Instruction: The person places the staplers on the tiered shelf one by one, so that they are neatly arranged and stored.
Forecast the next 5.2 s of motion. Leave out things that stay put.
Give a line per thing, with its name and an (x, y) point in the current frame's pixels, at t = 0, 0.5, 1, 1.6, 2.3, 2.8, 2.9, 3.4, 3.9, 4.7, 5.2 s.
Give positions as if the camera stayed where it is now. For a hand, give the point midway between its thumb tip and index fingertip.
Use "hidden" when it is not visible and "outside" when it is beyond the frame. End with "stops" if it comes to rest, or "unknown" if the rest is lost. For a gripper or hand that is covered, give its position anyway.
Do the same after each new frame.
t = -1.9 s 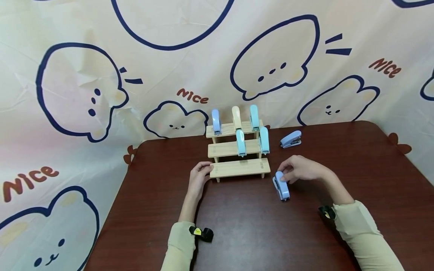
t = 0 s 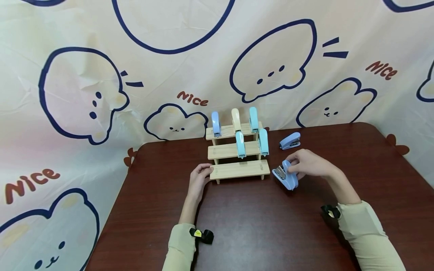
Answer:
light blue stapler: (286, 176) (287, 169) (286, 164) (282, 155) (279, 148) (274, 141) (273, 140) (266, 137) (256, 137) (243, 136) (232, 139)
right hand: (281, 167) (283, 162) (284, 157) (281, 148) (279, 139) (273, 133) (271, 132) (266, 129) (256, 129) (245, 127) (231, 131)

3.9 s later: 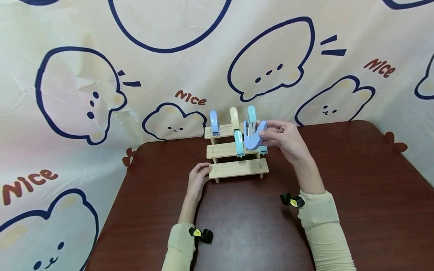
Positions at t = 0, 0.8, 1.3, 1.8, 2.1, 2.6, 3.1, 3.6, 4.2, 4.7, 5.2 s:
light blue stapler: (254, 136) (241, 135) (231, 138) (223, 143) (222, 147) (221, 148) (220, 147) stops
right hand: (254, 128) (243, 126) (229, 130) (218, 137) (216, 144) (214, 147) (213, 146) (211, 145) (211, 144) (220, 131) (260, 121)

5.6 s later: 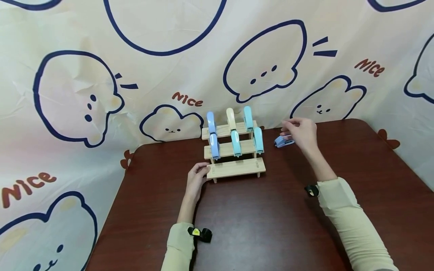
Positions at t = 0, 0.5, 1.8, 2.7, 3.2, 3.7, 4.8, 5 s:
light blue stapler: (284, 140) (285, 139) (284, 139) (283, 143) (283, 143) (286, 143) (279, 153) (276, 157)
right hand: (279, 121) (288, 127) (285, 134) (280, 136) (279, 139) (283, 142) (277, 148) (274, 151)

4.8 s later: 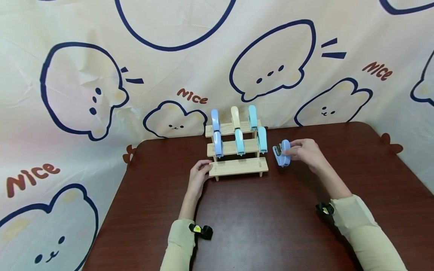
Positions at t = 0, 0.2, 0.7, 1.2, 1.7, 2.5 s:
light blue stapler: (283, 154) (280, 158) (272, 165) (264, 166) (259, 167) (258, 165)
right hand: (280, 148) (278, 151) (269, 159) (261, 161) (257, 162) (253, 161)

